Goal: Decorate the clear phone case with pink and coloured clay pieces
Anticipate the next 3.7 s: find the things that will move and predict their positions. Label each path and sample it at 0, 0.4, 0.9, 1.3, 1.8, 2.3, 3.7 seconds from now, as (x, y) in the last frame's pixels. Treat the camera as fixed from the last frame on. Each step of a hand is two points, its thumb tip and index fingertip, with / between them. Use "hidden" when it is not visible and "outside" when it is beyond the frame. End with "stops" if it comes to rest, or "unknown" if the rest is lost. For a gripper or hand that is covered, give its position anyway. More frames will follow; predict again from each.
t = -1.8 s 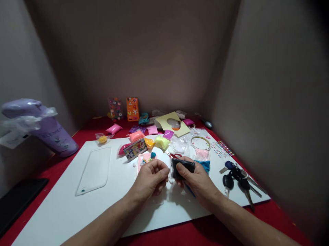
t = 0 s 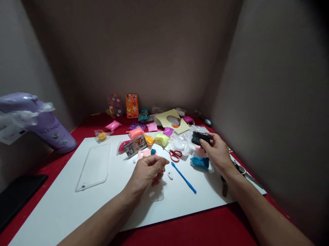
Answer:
small piece of black clay: hidden (165, 166) (169, 169) (172, 170) (171, 169) (170, 169) (167, 163)
left hand: (169, 158)/(168, 165) (167, 158)/(166, 165) (172, 162)/(167, 165) (175, 164)/(170, 171) (174, 162)/(169, 172) (172, 161)/(169, 177) (169, 158)/(167, 168)
right hand: (200, 139)/(202, 134) (199, 140)/(203, 132) (175, 172)/(170, 173) (176, 170)/(173, 175) (177, 170)/(173, 173) (177, 169)/(172, 171) (184, 157)/(184, 169)

